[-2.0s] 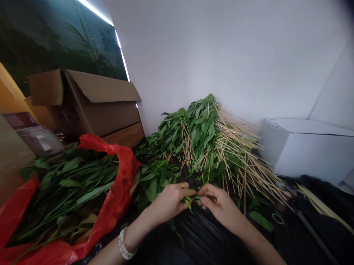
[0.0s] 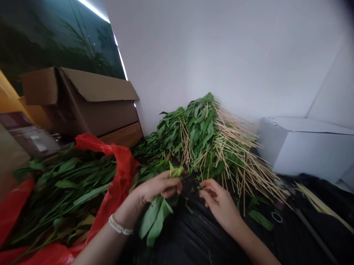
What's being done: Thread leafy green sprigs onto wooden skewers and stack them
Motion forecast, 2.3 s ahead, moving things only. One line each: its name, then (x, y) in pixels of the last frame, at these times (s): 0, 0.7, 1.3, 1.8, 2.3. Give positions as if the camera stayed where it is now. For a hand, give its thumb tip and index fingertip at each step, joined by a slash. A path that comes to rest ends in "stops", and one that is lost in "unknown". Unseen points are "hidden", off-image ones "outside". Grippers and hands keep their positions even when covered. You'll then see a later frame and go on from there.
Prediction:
leafy green sprig: (159, 208) (160, 191) (157, 182) stops
left hand: (183, 180)/(187, 175) (169, 166)/(162, 158) (171, 182)/(167, 162) outside outside
right hand: (201, 191)/(200, 187) (199, 194)/(196, 193) (204, 191)/(201, 191) (200, 191)/(195, 191) outside

